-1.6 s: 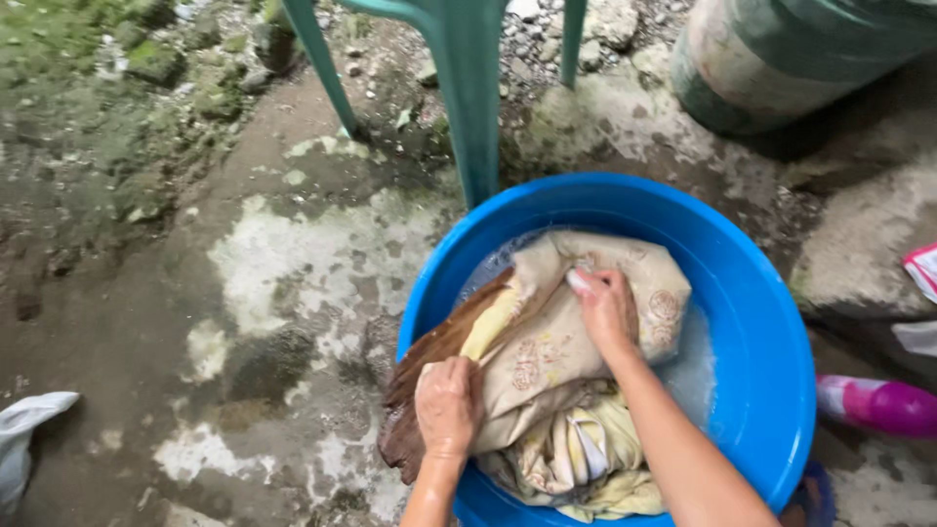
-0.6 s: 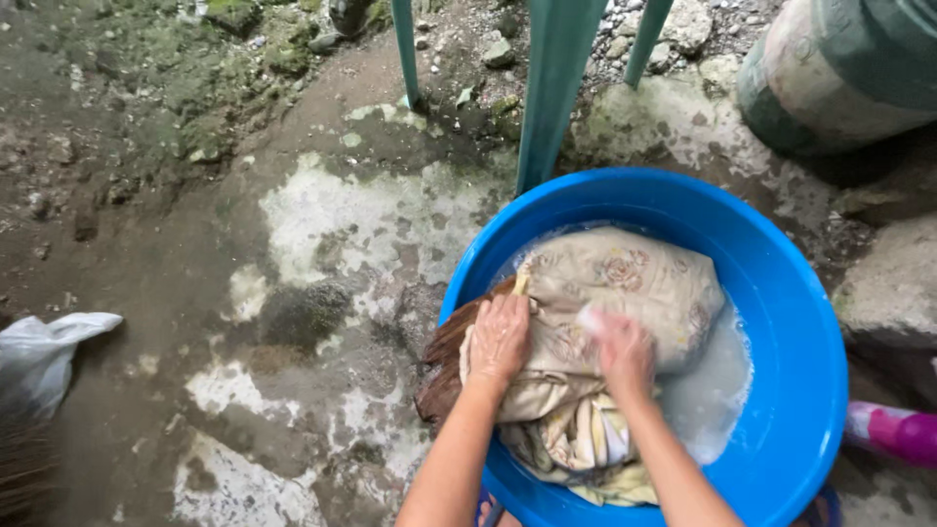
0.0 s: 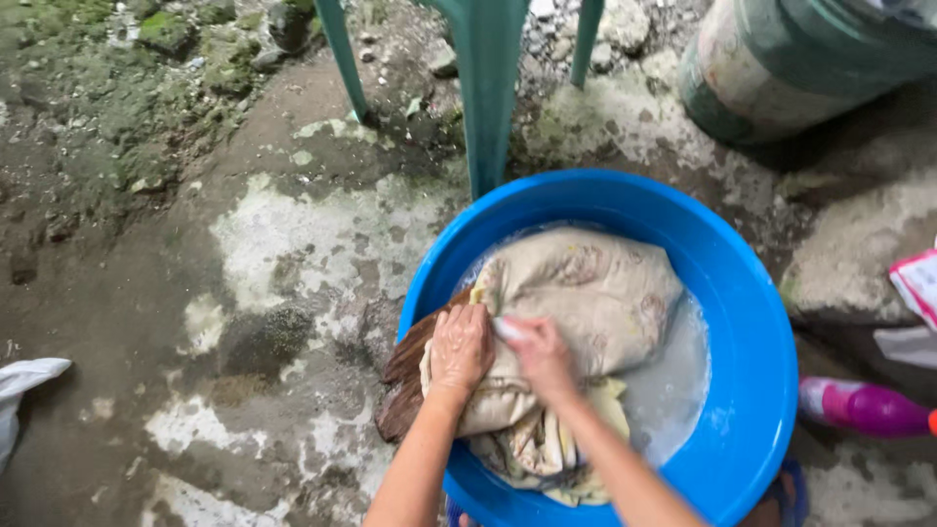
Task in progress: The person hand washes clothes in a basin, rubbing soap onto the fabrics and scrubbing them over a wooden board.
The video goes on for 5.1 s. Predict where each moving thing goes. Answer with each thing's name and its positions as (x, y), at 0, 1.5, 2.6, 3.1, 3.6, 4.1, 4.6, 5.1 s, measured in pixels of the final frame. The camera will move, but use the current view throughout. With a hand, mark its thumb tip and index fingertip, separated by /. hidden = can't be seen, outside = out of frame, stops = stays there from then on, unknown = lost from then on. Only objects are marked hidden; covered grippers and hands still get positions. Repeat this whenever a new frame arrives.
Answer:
white soap bar in mesh pouch: (509, 331) (576, 269) (626, 279) (684, 326) (835, 228) (656, 338) (664, 318) (554, 272)
beige printed garment with yellow lining: (571, 310) (532, 360) (544, 365) (568, 359) (758, 365) (594, 359) (562, 341) (542, 348)
left hand: (485, 326)/(483, 323) (465, 375)/(472, 355) (471, 374)/(474, 352) (547, 350)/(534, 346) (690, 429)/(672, 419) (562, 324)/(541, 281) (480, 344)/(468, 320) (436, 387)/(429, 384)
right hand: (527, 339)/(525, 326) (557, 290)/(555, 275) (617, 298)/(620, 276) (659, 310)/(672, 294) (779, 252)/(797, 193) (649, 347)/(683, 320) (645, 322)/(666, 302) (539, 281)/(553, 273)

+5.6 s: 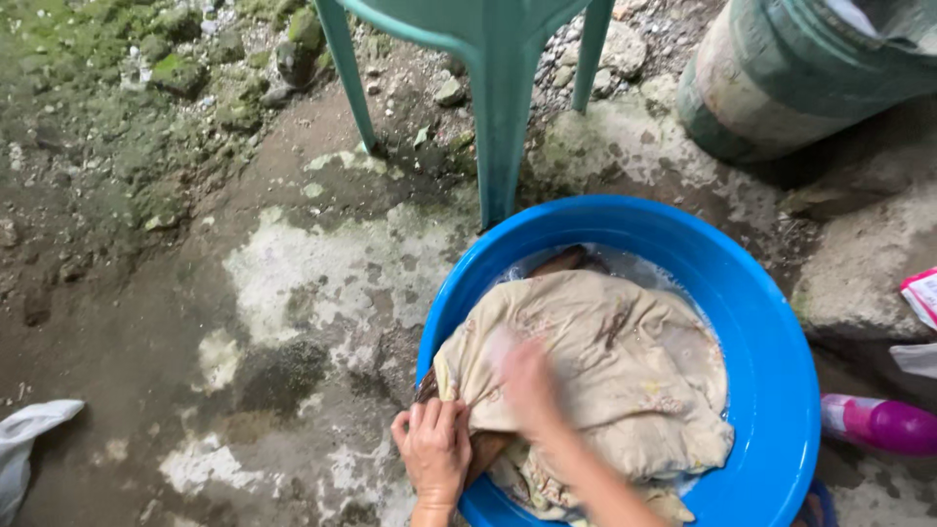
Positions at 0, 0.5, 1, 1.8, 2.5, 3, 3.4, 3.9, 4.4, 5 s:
white soap bar in mesh pouch: (502, 348) (501, 359) (601, 327) (456, 399) (520, 331) (489, 365) (514, 358) (654, 346) (659, 299) (491, 366)
beige printed garment with yellow lining: (586, 366) (592, 370) (576, 377) (604, 383) (601, 378) (596, 383) (605, 393) (570, 382) (560, 335) (563, 330)
left hand: (464, 409)/(459, 407) (463, 411)/(458, 410) (480, 439)/(474, 439) (460, 436)/(460, 425) (465, 430)/(462, 423) (466, 434)/(464, 427) (471, 425)/(470, 421) (559, 310)/(555, 295) (512, 321)/(511, 317) (485, 385)/(476, 374)
right hand: (517, 364)/(513, 351) (535, 356)/(537, 345) (597, 348)/(605, 334) (495, 396)/(495, 383) (533, 344)/(530, 336) (512, 363)/(506, 350) (539, 362)/(540, 348) (634, 317)/(650, 307) (643, 289)/(652, 270) (515, 354)/(506, 336)

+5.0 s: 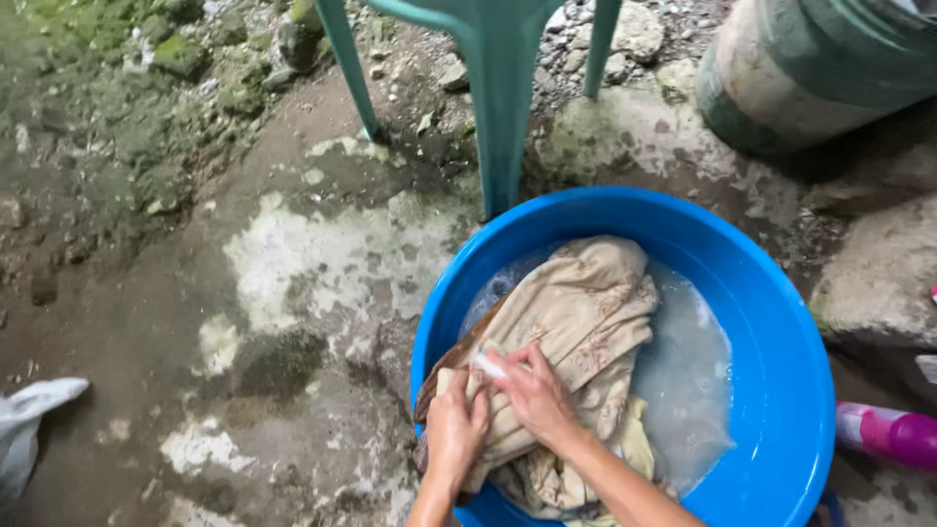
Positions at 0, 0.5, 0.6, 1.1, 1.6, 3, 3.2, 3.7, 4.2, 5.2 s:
white soap bar in mesh pouch: (489, 365) (555, 311) (627, 301) (670, 338) (571, 277) (643, 328) (676, 331) (635, 421) (670, 436) (684, 328)
beige printed garment with yellow lining: (564, 329) (555, 339) (561, 343) (580, 332) (552, 350) (623, 317) (621, 311) (612, 314) (638, 336) (602, 368)
left hand: (481, 385)/(472, 374) (485, 390)/(475, 365) (487, 391)/(485, 372) (553, 310)/(541, 293) (498, 392)/(487, 394) (565, 334)/(570, 298) (600, 386)/(627, 344) (611, 330)/(601, 326) (588, 321)/(582, 340) (563, 336)/(568, 309)
right hand: (513, 353)/(505, 334) (572, 335)/(568, 317) (632, 319)/(633, 299) (661, 325)/(670, 308) (564, 307)/(556, 291) (627, 325)/(652, 304) (663, 317)/(687, 293) (612, 416)/(606, 372) (657, 443)/(639, 381) (653, 327)/(655, 307)

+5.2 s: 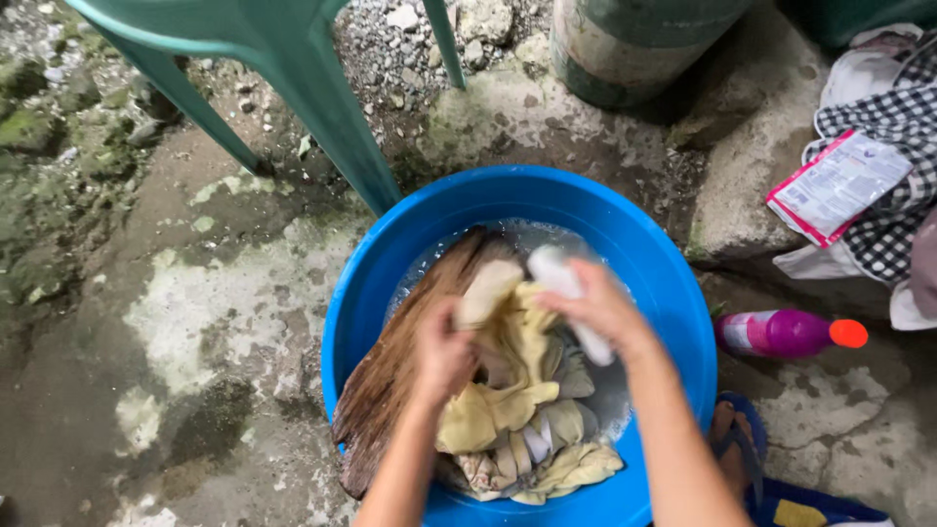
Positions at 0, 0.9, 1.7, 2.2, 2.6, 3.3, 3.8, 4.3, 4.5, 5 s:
white soap bar in mesh pouch: (568, 297) (364, 409) (365, 404) (426, 354) (369, 408) (556, 336) (583, 277) (587, 333) (469, 334) (391, 403)
beige printed garment with yellow lining: (505, 351) (467, 338) (456, 344) (441, 353) (442, 356) (455, 360) (432, 279) (432, 289) (425, 301) (433, 298)
left hand: (466, 330)/(466, 303) (371, 431)/(365, 423) (377, 427)/(366, 422) (377, 424)/(367, 419) (374, 424)/(364, 423) (443, 428)/(442, 406) (423, 323)/(403, 319) (406, 386)/(403, 377) (381, 416)/(353, 421) (369, 414)/(355, 425)
right hand: (538, 303)/(542, 283) (416, 384)/(411, 367) (434, 387)/(432, 374) (483, 347)/(483, 339) (438, 392)/(430, 371) (575, 303)/(578, 304) (596, 259)/(603, 238) (590, 324)/(601, 303) (497, 325)/(507, 298) (442, 409)/(435, 385)

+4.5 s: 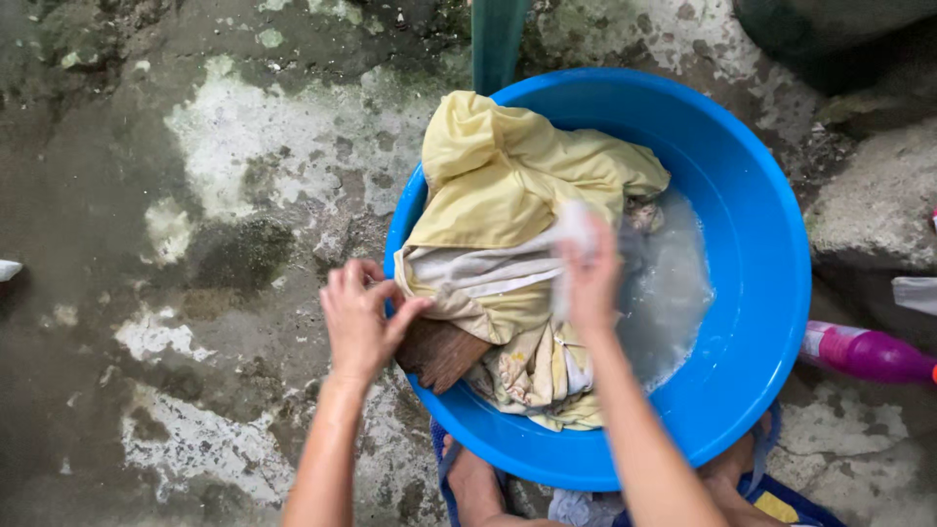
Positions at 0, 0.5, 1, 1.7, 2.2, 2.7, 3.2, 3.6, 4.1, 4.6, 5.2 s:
white soap bar in mesh pouch: (571, 252) (466, 296) (501, 271) (592, 286) (449, 271) (459, 286) (564, 227) (579, 280) (689, 395) stops
beige printed garment with yellow lining: (512, 198) (514, 196) (516, 204) (514, 203) (510, 194) (507, 199) (501, 208) (499, 208) (652, 300) (596, 289) (872, 300)
left hand: (435, 306)/(402, 302) (414, 298)/(398, 305) (413, 300)/(396, 307) (460, 333)/(461, 317) (414, 296)/(397, 312) (403, 291)/(392, 305) (405, 296)/(395, 309) (413, 323)/(382, 277) (778, 254)/(733, 248) (606, 275)/(615, 275) (597, 267)/(545, 204)
right hand: (565, 244)/(584, 220) (481, 312)/(481, 286) (506, 289)/(498, 274) (583, 277)/(599, 245) (501, 265)/(520, 254) (479, 305)/(462, 284) (567, 241)/(567, 222) (580, 292)/(579, 265) (640, 247)/(674, 206) (613, 289)/(638, 272) outside

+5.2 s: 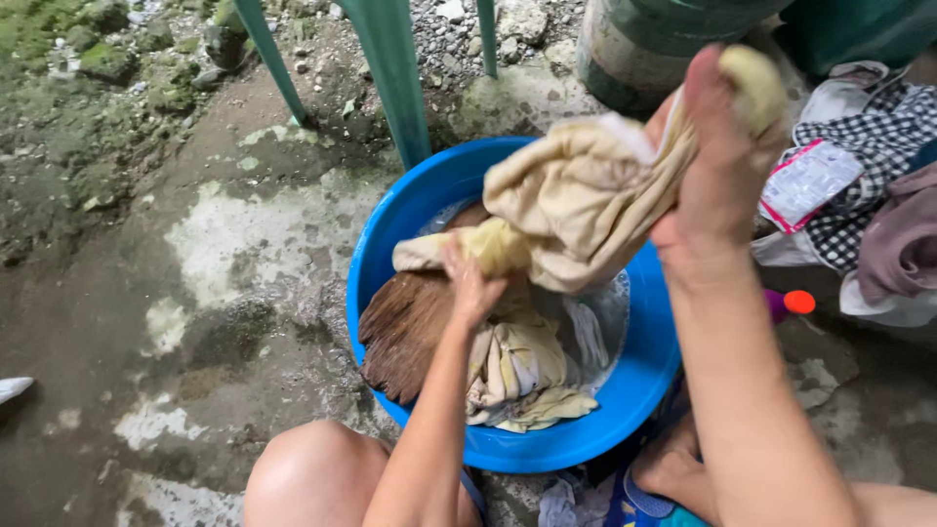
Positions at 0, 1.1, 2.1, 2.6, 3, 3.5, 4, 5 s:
white soap bar in mesh pouch: (586, 334) hidden (587, 345) (562, 292) (564, 240) (592, 125) (537, 267) (407, 333)
beige printed garment with yellow lining: (586, 198) (578, 256) stops
beige and yellow garment: (515, 369) (515, 369) (515, 369) (511, 367) (522, 341) (510, 292) (449, 307) (459, 286)
left hand: (516, 277)/(463, 234) (468, 284)/(470, 272) (477, 327)/(478, 306) (513, 328)/(503, 325) (546, 297)/(564, 261) (470, 285)/(464, 262) (371, 301)/(363, 275) (368, 342)/(358, 342)
right hand: (700, 72)/(697, 94) (555, 335)/(554, 326) (610, 360)/(595, 338) (559, 325)/(558, 303) (551, 292)/(546, 250) (545, 179)/(556, 156) (538, 275)/(547, 252) (422, 332)/(414, 324)

